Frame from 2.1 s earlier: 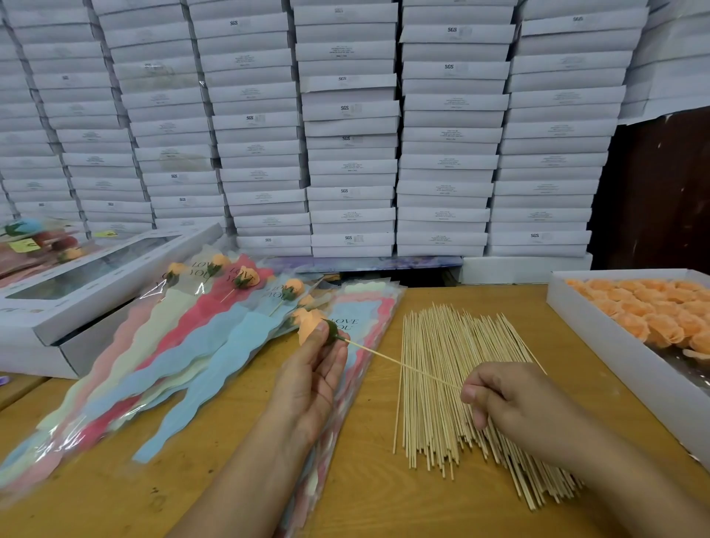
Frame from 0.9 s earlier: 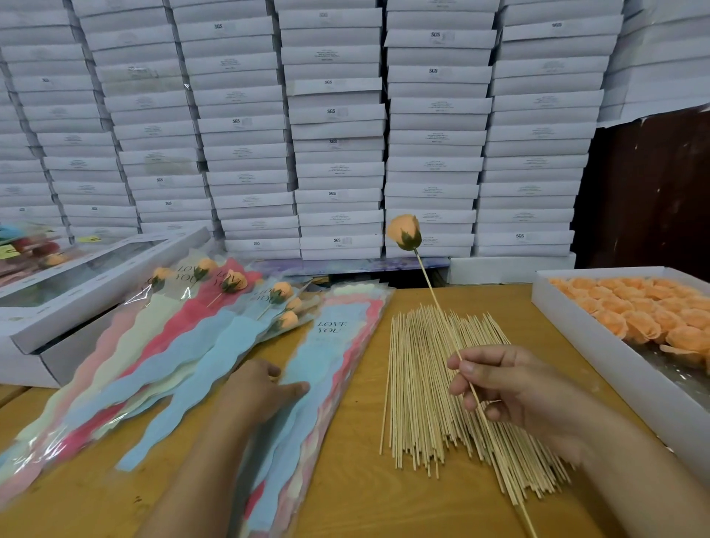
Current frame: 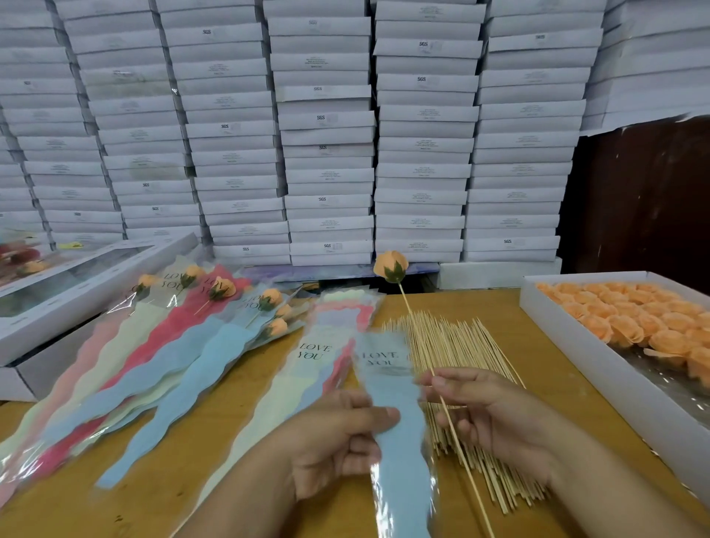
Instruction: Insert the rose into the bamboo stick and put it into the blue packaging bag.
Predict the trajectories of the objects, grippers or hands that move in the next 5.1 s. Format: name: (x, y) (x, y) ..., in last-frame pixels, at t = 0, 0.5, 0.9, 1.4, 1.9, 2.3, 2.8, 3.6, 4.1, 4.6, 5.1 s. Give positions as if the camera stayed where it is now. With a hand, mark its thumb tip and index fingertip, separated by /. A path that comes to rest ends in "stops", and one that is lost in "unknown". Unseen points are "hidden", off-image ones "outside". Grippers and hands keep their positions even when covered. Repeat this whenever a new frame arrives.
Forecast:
orange rose head: (390, 266) (337, 282) (399, 255) (354, 274) (380, 263) (392, 244) (521, 118) (442, 217) (433, 246) (430, 274) (432, 302)
bamboo stick: (444, 405) (419, 409) (450, 402) (430, 415) (431, 408) (437, 398) (453, 296) (406, 355) (409, 385) (409, 419) (407, 439)
blue packaging bag: (402, 471) (379, 468) (398, 487) (398, 495) (367, 501) (362, 502) (359, 503) (372, 496) (384, 497) (388, 501) (385, 506)
left hand: (402, 421)/(406, 415) (359, 354)/(381, 372) (393, 416)/(392, 402) (366, 373)/(370, 386) (378, 388)/(374, 404) (397, 417)/(385, 387) (400, 419)/(388, 390) (394, 397)/(390, 394) (413, 428)/(407, 408) (420, 436)/(411, 417) (416, 428)/(411, 413)
right hand: (428, 392)/(414, 387) (415, 427)/(402, 423) (432, 387)/(421, 380) (415, 411)/(404, 406) (419, 403)/(408, 397) (425, 389)/(413, 380) (458, 255)/(453, 251) (397, 346)/(396, 342) (409, 349)/(401, 354) (406, 350)/(399, 358) (411, 346)/(402, 351)

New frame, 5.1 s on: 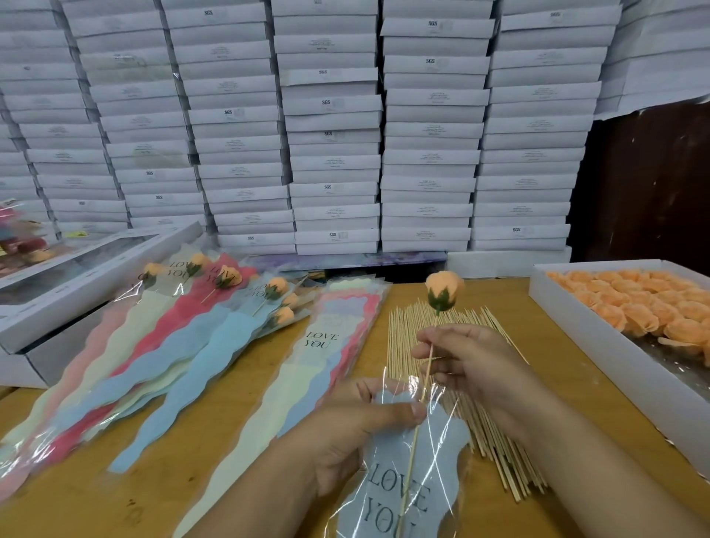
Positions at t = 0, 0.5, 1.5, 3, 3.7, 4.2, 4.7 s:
orange rose head: (443, 289) (423, 313) (412, 354) (396, 393) (381, 426) (371, 383) (423, 329)
bamboo stick: (417, 427) (399, 444) (395, 465) (389, 484) (374, 502) (390, 469) (408, 411)
blue packaging bag: (401, 494) (389, 494) (385, 495) (387, 490) (370, 491) (391, 480) (395, 447)
left hand: (427, 416)/(422, 400) (412, 408)/(405, 394) (414, 409)/(412, 395) (391, 367)/(401, 377) (367, 355)/(384, 363) (337, 331)/(352, 331) (406, 376)/(402, 374)
right hand: (421, 334)/(412, 339) (405, 351)/(399, 360) (413, 342)/(408, 331) (403, 377)/(392, 344) (384, 361)/(388, 324) (374, 409)/(376, 368) (412, 340)/(409, 337)

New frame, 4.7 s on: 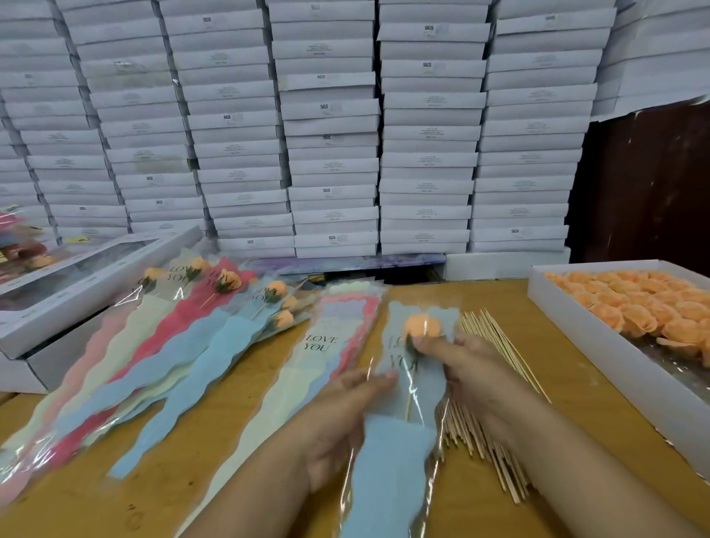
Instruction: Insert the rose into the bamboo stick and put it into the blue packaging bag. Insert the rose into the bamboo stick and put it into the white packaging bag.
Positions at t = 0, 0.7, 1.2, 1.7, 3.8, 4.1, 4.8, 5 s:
orange rose head: (420, 332) (405, 256) (237, 306) stops
bamboo stick: (407, 414) (384, 309) (216, 337) hidden hidden hidden hidden hidden
blue packaging bag: (393, 449) (337, 403) (166, 372) (136, 409) stops
orange rose head: hidden hidden hidden (689, 332) hidden (690, 329) (423, 369) (407, 374)
left hand: (404, 379)/(401, 376) (368, 361)/(373, 361) (187, 372)/(165, 342) (252, 332)/(247, 317) (402, 400)/(403, 376) (403, 399)/(404, 375) (419, 407)/(408, 358) (410, 405)/(410, 370)
right hand: (410, 342)/(407, 339) (478, 301)/(463, 310) (475, 309)/(468, 307) (478, 308)/(468, 306) unknown

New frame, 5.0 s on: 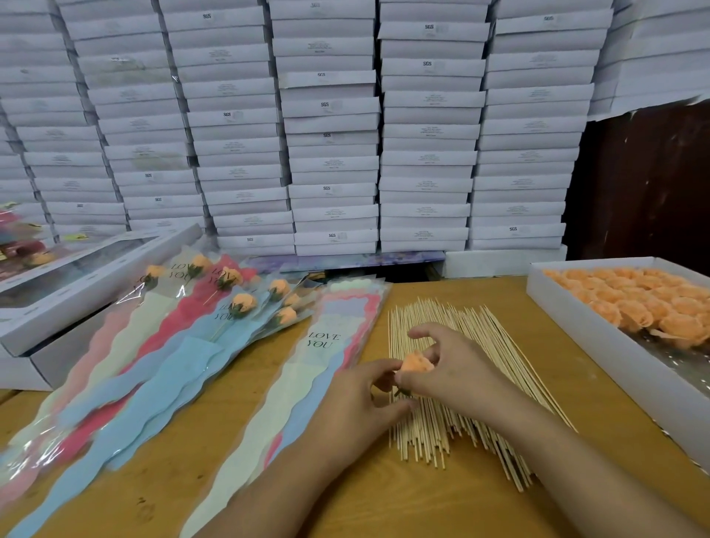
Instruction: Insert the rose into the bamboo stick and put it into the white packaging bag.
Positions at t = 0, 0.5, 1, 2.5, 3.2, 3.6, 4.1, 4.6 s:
orange rose head: (415, 367) (383, 349) (365, 339) (282, 319) (284, 321) (286, 322) (288, 323) (295, 315)
bamboo stick: hidden hidden (457, 370) (442, 350) (435, 356) (437, 358) (439, 360) (436, 408)
left hand: (415, 399)/(415, 364) (397, 360)/(392, 351) (378, 347)/(381, 347) (298, 317)/(305, 318) (300, 319)/(307, 320) (303, 322)/(308, 322) (305, 323)/(312, 323) (308, 316)/(322, 320)
right hand: (390, 376)/(401, 325) (431, 357)/(446, 346) (456, 369)/(479, 384) (466, 353)/(453, 358) (448, 359)/(450, 370) (448, 357)/(451, 373) (450, 359)/(450, 379) (438, 411)/(427, 415)

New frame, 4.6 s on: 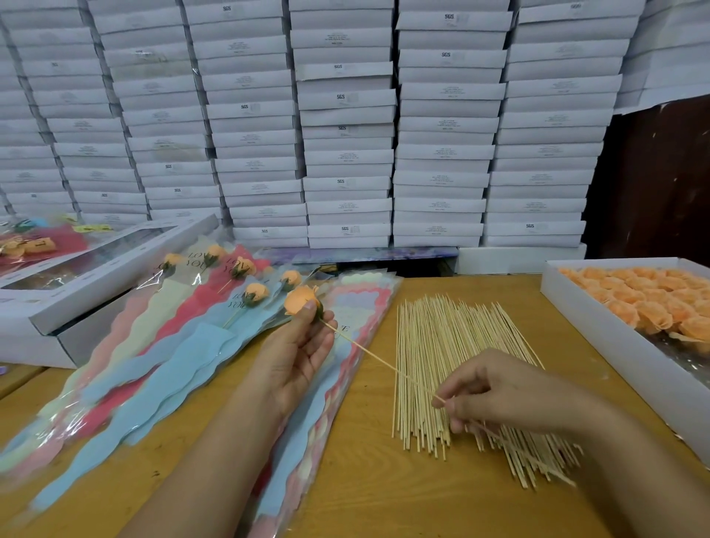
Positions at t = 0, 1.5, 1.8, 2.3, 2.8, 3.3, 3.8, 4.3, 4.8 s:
orange rose head: (303, 303) (392, 230) (439, 229) (382, 239) (403, 224) (461, 187) (489, 87) (445, 148) (461, 121)
bamboo stick: (440, 400) (443, 382) (460, 368) (438, 389) (440, 378) (461, 327) (454, 257) (431, 298) (441, 274)
white packaging bag: hidden (353, 421) (406, 462) (392, 455) (391, 472) (388, 477) (387, 477) (395, 479) (392, 481)
left hand: (317, 306)/(330, 310) (363, 370)/(369, 363) (401, 437)/(412, 415) (382, 355)/(390, 361) (392, 365)/(399, 368) (416, 382)/(412, 368) (410, 383)/(407, 370) (404, 373)/(402, 370) (402, 375)/(404, 375)
right hand: (442, 404)/(431, 407) (436, 381)/(421, 372) (450, 363)/(435, 355) (427, 386)/(419, 382) (429, 374)/(421, 369) (455, 329)/(446, 325) (450, 245)/(447, 241) (424, 297)/(420, 294) (432, 278)/(429, 275)

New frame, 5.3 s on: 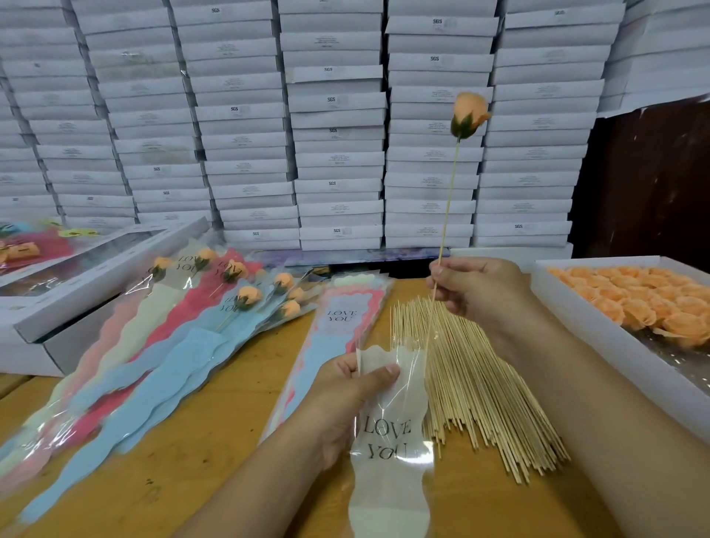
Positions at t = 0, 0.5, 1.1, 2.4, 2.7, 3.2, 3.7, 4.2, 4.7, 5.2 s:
orange rose head: (468, 114) (431, 162) (423, 189) (440, 94) (433, 129) (459, 107) (482, 48) (464, 82) (473, 67) (470, 77)
bamboo stick: (439, 266) (414, 304) (410, 319) (437, 254) (431, 279) (441, 264) (430, 228) (412, 245) stops
left hand: (396, 372)/(398, 372) (405, 371)/(406, 374) (409, 388)/(404, 373) (410, 385)/(408, 372) (410, 383)/(406, 374) (411, 385)/(407, 375) (420, 398)/(413, 380) (425, 402)/(419, 382) (425, 405)/(420, 386) (425, 405)/(416, 387)
right hand: (431, 270)/(428, 267) (406, 306)/(403, 305) (401, 324)/(402, 317) (428, 264)/(426, 263) (424, 286)/(421, 285) (432, 270)/(429, 270) (420, 234)/(419, 233) (403, 250)/(397, 251) (406, 239)/(406, 237) (407, 243)/(404, 245)

